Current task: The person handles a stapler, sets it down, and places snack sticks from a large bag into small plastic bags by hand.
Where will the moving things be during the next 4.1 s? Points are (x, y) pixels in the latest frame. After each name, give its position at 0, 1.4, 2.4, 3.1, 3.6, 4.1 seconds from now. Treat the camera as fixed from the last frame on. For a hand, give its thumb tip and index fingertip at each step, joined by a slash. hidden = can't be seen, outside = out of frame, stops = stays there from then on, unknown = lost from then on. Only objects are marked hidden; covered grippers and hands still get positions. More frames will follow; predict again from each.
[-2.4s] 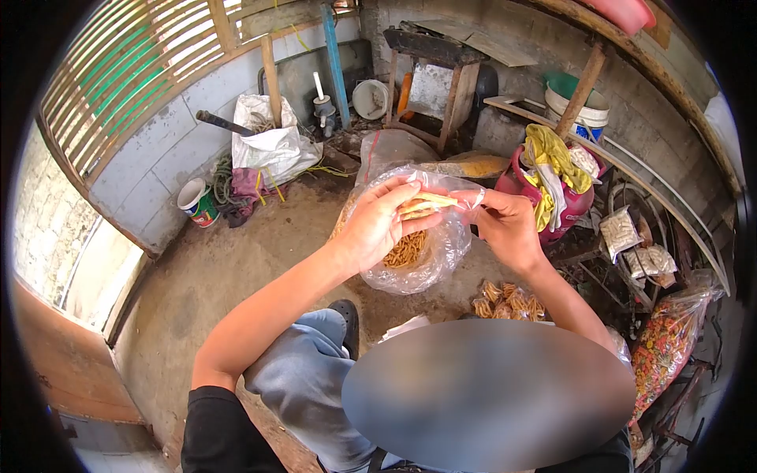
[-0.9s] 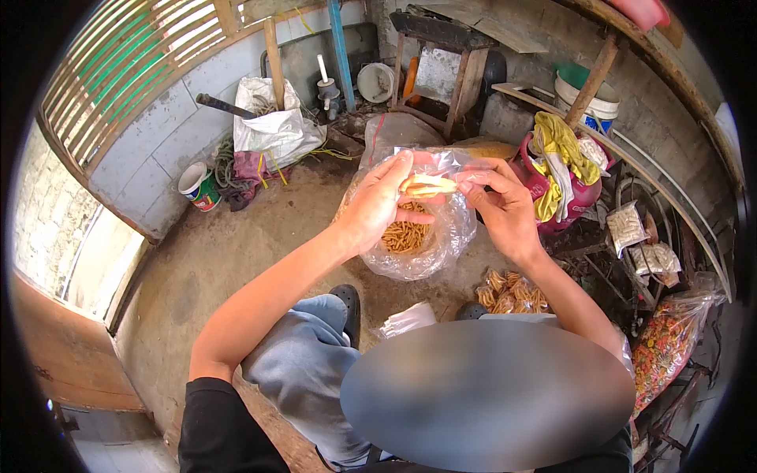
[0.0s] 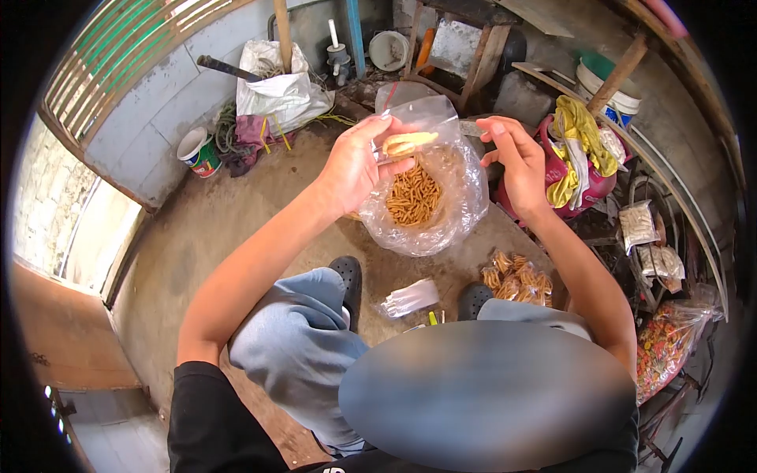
small clear plastic bag of snack sticks: (412, 136) (407, 136) (452, 170) (460, 174) stops
few yellow snack sticks: hidden hidden (519, 148) (483, 165) (477, 165) (476, 166)
left hand: (386, 115)/(402, 123) (387, 119)/(396, 126) (429, 135)/(440, 150) (441, 141)/(454, 156) (439, 137)/(457, 148) (443, 137)/(463, 146)
right hand: (493, 129)/(478, 125) (415, 192)/(418, 195) (530, 160)/(523, 145) (505, 174)/(500, 155) (516, 171)/(514, 156) (511, 178)/(506, 171)

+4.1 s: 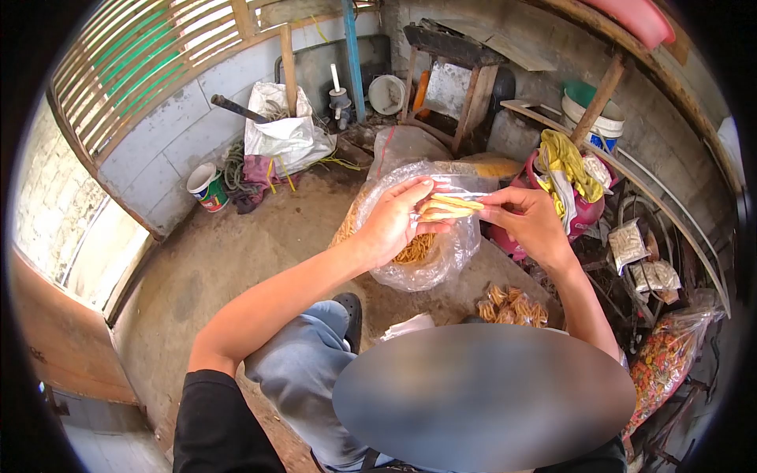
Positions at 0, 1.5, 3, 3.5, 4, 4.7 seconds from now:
small clear plastic bag of snack sticks: (445, 207) (445, 197) (378, 193) (363, 181) (370, 182) (374, 179)
left hand: (427, 181)/(444, 187) (452, 217)/(455, 179) (362, 170)/(373, 178) (344, 162)/(357, 169) (354, 161)/(365, 168) (357, 160)/(367, 165)
right hand: (486, 212)/(482, 206) (477, 195)/(470, 187) (424, 227)/(424, 223) (411, 205)/(414, 209) (416, 220)/(419, 219) (413, 219)/(415, 219)

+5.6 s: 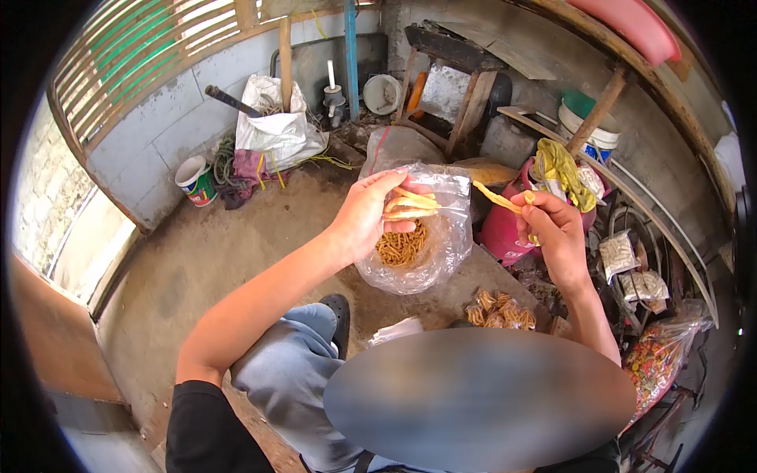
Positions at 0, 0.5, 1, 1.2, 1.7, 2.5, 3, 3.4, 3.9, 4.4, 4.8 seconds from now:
small clear plastic bag of snack sticks: (419, 202) (443, 218) (443, 211) (438, 194) (443, 192) (454, 206) (445, 201) (445, 206) (397, 180) (386, 171) (383, 170)
few yellow snack sticks: (502, 200) (478, 208) (486, 173) (514, 180) (492, 179) hidden hidden hidden hidden hidden hidden
left hand: (400, 169)/(414, 184) (432, 182)/(445, 197) (449, 204)/(449, 196) (432, 180)/(435, 179) (433, 177)/(439, 177) (463, 215)/(461, 192) (453, 202)/(452, 186) (445, 197)/(450, 186) (391, 167)/(395, 158) (371, 157)/(377, 153) (368, 155)/(373, 153)
right hand: (527, 208)/(514, 201) (496, 225)/(492, 211) (483, 209)/(477, 195) (517, 189)/(513, 167) (518, 196)/(522, 175) (493, 210)/(493, 199) (499, 215)/(486, 191) (480, 218)/(469, 193) (442, 204)/(436, 199) (408, 222)/(408, 218) (406, 214)/(408, 213)

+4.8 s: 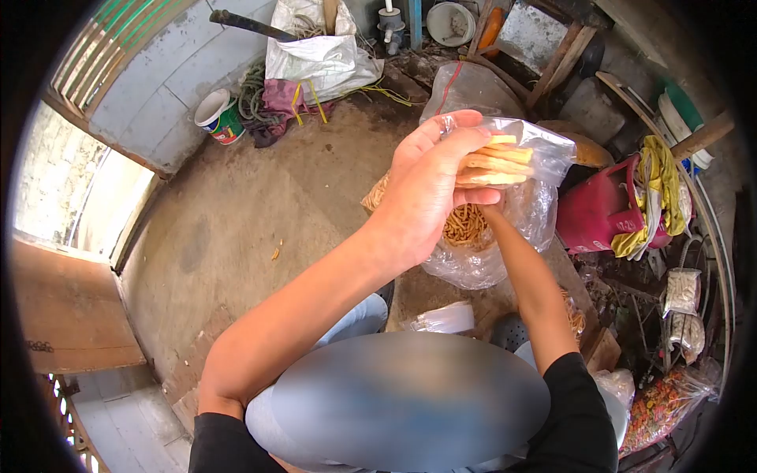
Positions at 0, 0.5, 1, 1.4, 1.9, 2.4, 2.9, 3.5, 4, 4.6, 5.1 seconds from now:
small clear plastic bag of snack sticks: (499, 160) (495, 161) (496, 166) (494, 165) (488, 171) (487, 179) (538, 209) (587, 263) (632, 323) (640, 305) (629, 313)
few yellow snack sticks: hidden hidden hidden hidden hidden hidden (608, 167) (691, 331) (659, 349) (701, 298) (689, 284)
left hand: (481, 129)/(481, 119) (474, 130)/(475, 120) (479, 136)/(477, 126) (477, 135)/(475, 123) (474, 139)/(470, 129) (474, 144)/(471, 134) (519, 171)/(523, 156) (563, 205)/(583, 225) (629, 296)/(630, 263) (633, 324)/(644, 262) (640, 345)/(649, 272)
right hand: (479, 179)/(481, 177) (476, 166)/(478, 166) (472, 162)/(475, 164) (481, 182)/(482, 180) (481, 207)/(479, 205) (499, 200)/(494, 199) (609, 179)/(607, 167) (697, 345)/(712, 338) (668, 348)/(683, 364) (679, 318)/(696, 299) (662, 318)/(676, 296)

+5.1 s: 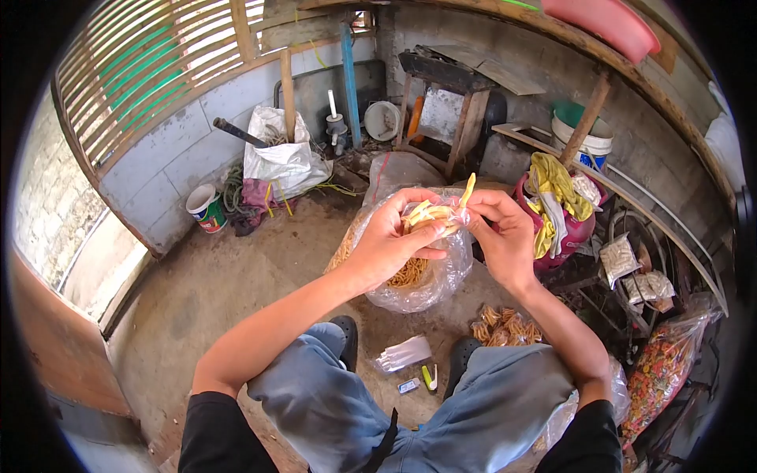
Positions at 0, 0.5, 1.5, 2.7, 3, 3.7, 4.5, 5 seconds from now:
small clear plastic bag of snack sticks: (431, 216) (421, 212) (437, 227) (439, 236) (443, 239) (436, 246) (410, 241) (393, 230)
few yellow snack sticks: (468, 190) (488, 175) (436, 216) hidden hidden hidden hidden hidden
left hand: (441, 224)/(437, 198) (396, 185)/(413, 191) (455, 230)/(442, 204) (446, 248)/(447, 220) (449, 252)/(444, 244) (438, 259)/(436, 248) (409, 265)/(413, 249) (395, 241)/(397, 233)
right hand: (464, 215)/(465, 200) (500, 199)/(501, 187) (468, 217)/(461, 206) (459, 227)/(450, 214) (468, 222)/(461, 214) (465, 255)/(458, 224) (436, 235)/(434, 231) (413, 268)/(412, 267)

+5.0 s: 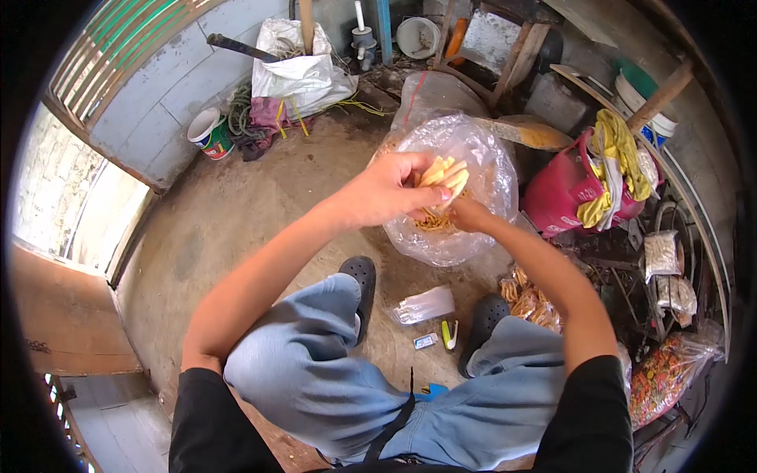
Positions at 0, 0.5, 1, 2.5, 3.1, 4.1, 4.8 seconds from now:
small clear plastic bag of snack sticks: (445, 179) (437, 167) (464, 186) (523, 246) (524, 235) (520, 228) (523, 221)
left hand: (447, 196)/(449, 183) (439, 191)/(440, 177) (456, 229)/(469, 183) (509, 280)/(528, 235) (516, 256)/(524, 224) (521, 232)/(524, 205) (516, 214)/(520, 192)
right hand: (449, 212)/(447, 210) (423, 214)/(421, 207) (473, 172)/(473, 172) (556, 237)/(543, 225) (568, 236)/(561, 205) (559, 230)/(557, 215) (568, 226)/(566, 202)

